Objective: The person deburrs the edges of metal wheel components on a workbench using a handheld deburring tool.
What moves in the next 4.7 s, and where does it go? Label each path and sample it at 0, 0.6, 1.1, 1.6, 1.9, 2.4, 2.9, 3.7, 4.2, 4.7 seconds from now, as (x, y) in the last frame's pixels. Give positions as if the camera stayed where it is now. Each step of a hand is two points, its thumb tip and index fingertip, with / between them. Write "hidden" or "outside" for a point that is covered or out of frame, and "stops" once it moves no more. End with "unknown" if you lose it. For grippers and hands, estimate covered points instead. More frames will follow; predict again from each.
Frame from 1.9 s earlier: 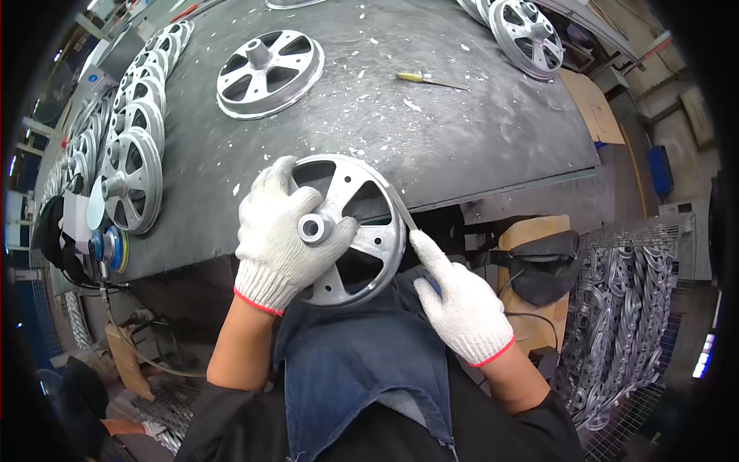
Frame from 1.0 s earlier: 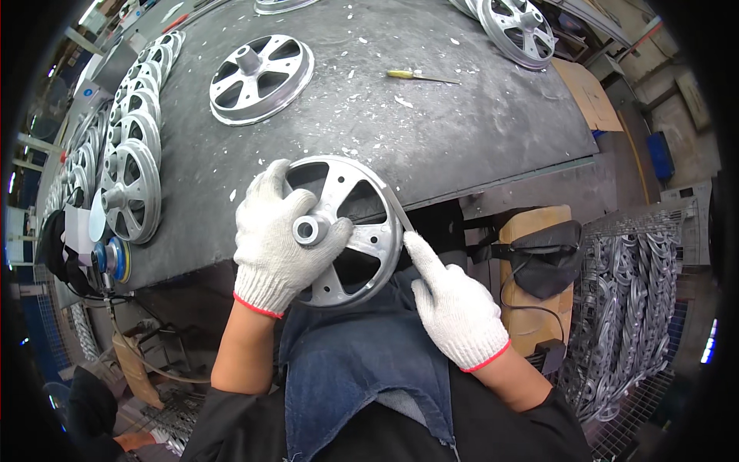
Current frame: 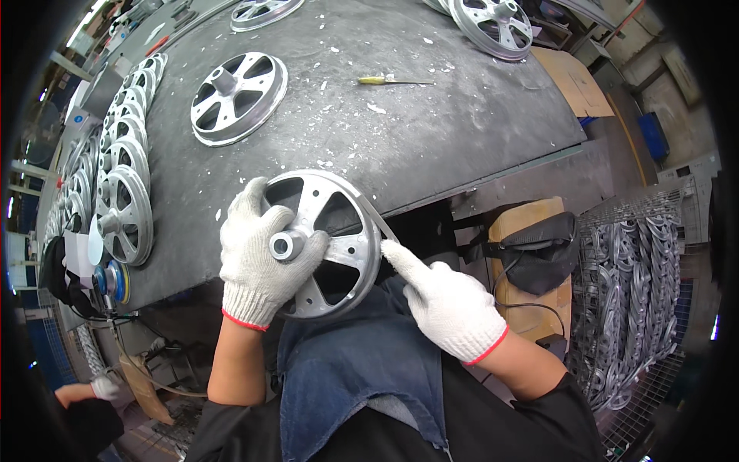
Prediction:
blue-handled pneumatic file: (406, 266) (408, 266) (414, 267) (417, 262) (414, 266) (407, 261) (421, 273) (420, 255) (411, 264) (419, 262)
left hand: (313, 243)/(289, 220) (315, 239)/(287, 225) (316, 241)/(291, 222) (317, 239)/(285, 223) (311, 241)/(277, 216) (322, 249)/(304, 196) (328, 249)/(305, 201) (324, 248)/(300, 202) (322, 237)/(297, 197) (321, 235)/(295, 196)
right hand: (415, 291)/(390, 242) (408, 266)/(389, 225) (407, 290)/(398, 236) (419, 302)/(400, 235) (403, 295)/(398, 230) (408, 284)/(395, 230) (415, 300)/(409, 246) (406, 285)/(403, 223) (404, 281)/(398, 223) (410, 281)/(406, 230)

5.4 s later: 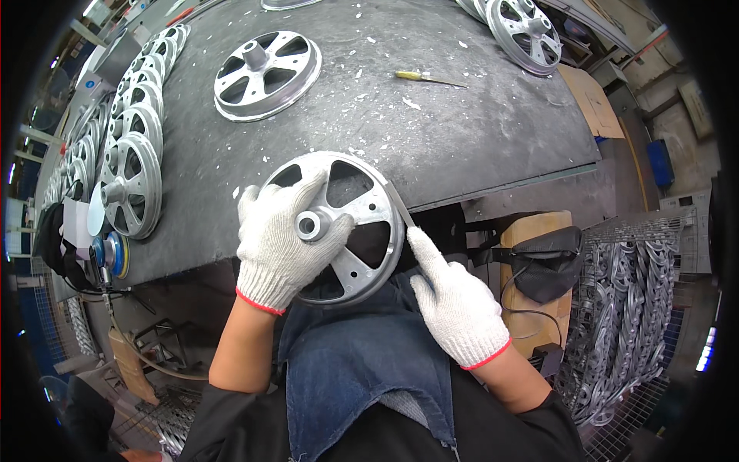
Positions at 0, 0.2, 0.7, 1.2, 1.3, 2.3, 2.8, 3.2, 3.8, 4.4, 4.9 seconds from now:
blue-handled pneumatic file: (425, 256) (426, 259) (438, 259) (424, 256) (430, 254) (427, 257) (427, 268) (441, 256) (427, 256) (433, 262) (435, 256)
right hand: (417, 283)/(416, 232) (416, 284)/(416, 231) (422, 281)/(430, 209) (431, 282)/(416, 236) (434, 278)/(419, 232) (424, 274)/(420, 215) (414, 286)/(413, 226) (415, 294)/(432, 218) (428, 277)/(416, 226) (423, 277)/(424, 214) (428, 277)/(423, 226)

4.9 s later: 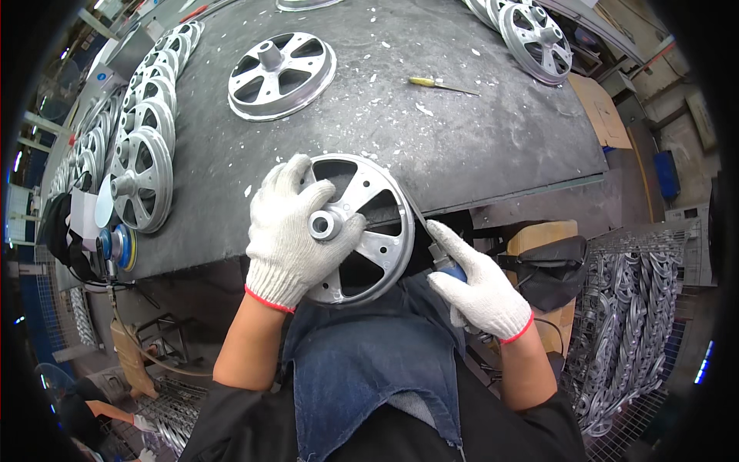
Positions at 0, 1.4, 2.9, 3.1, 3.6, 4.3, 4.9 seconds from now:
left hand: (348, 226)/(327, 193) (349, 228)/(326, 191) (348, 227)/(328, 195) (352, 223)/(328, 194) (356, 229)/(344, 168) (365, 233)/(347, 185) (363, 231)/(341, 183)
right hand: (436, 282)/(433, 231) (427, 288)/(425, 237) (435, 271)/(429, 224) (456, 249)/(428, 219) (430, 287)/(433, 233) (441, 287)/(444, 229) (438, 283)/(439, 233)

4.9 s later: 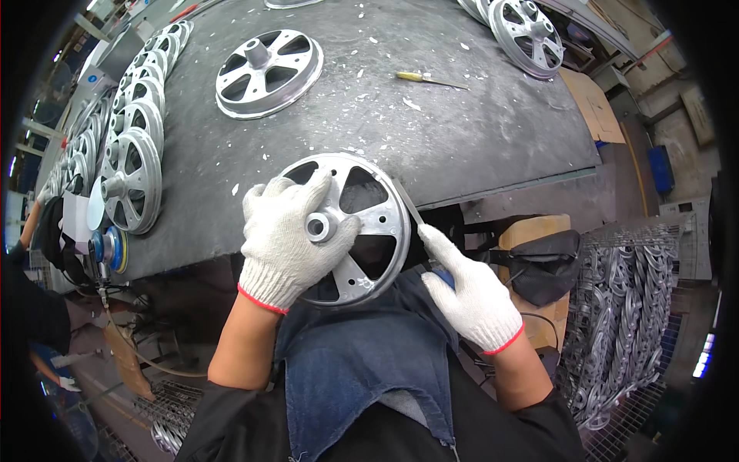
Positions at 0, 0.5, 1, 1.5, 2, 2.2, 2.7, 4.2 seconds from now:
right hand: (428, 279)/(428, 228) (427, 283)/(423, 230) (428, 280)/(428, 228) (425, 282)/(420, 232) (429, 280)/(423, 232) (428, 281)/(418, 224) (438, 264)/(420, 225) (424, 294)/(436, 220)

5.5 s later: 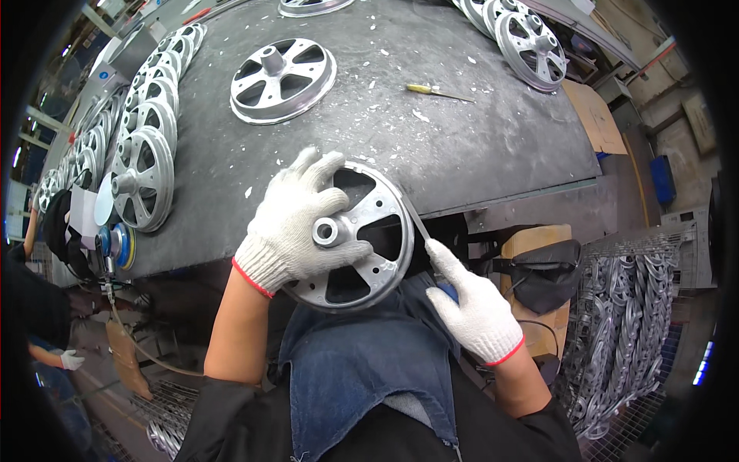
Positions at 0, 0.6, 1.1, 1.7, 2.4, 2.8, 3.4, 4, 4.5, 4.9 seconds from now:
right hand: (432, 293)/(431, 239) (436, 291)/(433, 240) (429, 297)/(425, 246) (428, 293)/(426, 243) (435, 293)/(427, 245) (435, 297)/(429, 244) (456, 265)/(433, 228) (427, 291)/(428, 236) stops

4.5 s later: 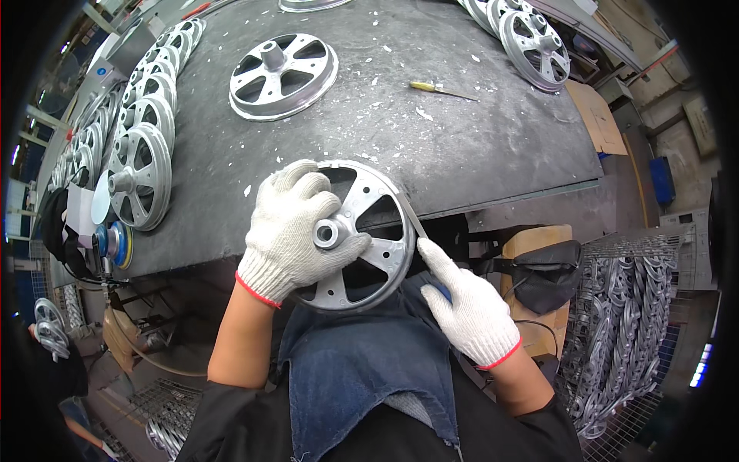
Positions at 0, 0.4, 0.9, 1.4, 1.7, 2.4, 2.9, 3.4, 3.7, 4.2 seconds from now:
silver spoked metal wheel: (341, 236) (340, 237) (317, 219) (315, 216) (325, 181) (316, 125) (285, 134) (310, 130) (316, 133) (309, 137)
blue-handled pneumatic file: (436, 271) (433, 267) (450, 260) (448, 257) (448, 253) (437, 199) (420, 200) (397, 230) (392, 216) (392, 233)
left hand: (354, 244)/(332, 214) (352, 244)/(331, 214) (313, 246)/(314, 217) (290, 232)/(287, 201) (298, 185)/(301, 147) (275, 110)/(298, 95) (258, 44)/(283, 41) (294, 27)/(296, 50) (310, 29)/(308, 49) (303, 35)/(300, 51)
right hand: (427, 291)/(424, 238) (427, 289)/(425, 237) (424, 288)/(445, 221) (423, 285)/(445, 221) (423, 281)/(446, 220) (411, 234)/(439, 159) (386, 256)/(423, 146) (377, 255)/(378, 180) (379, 235)/(370, 154) (380, 254)/(374, 175)

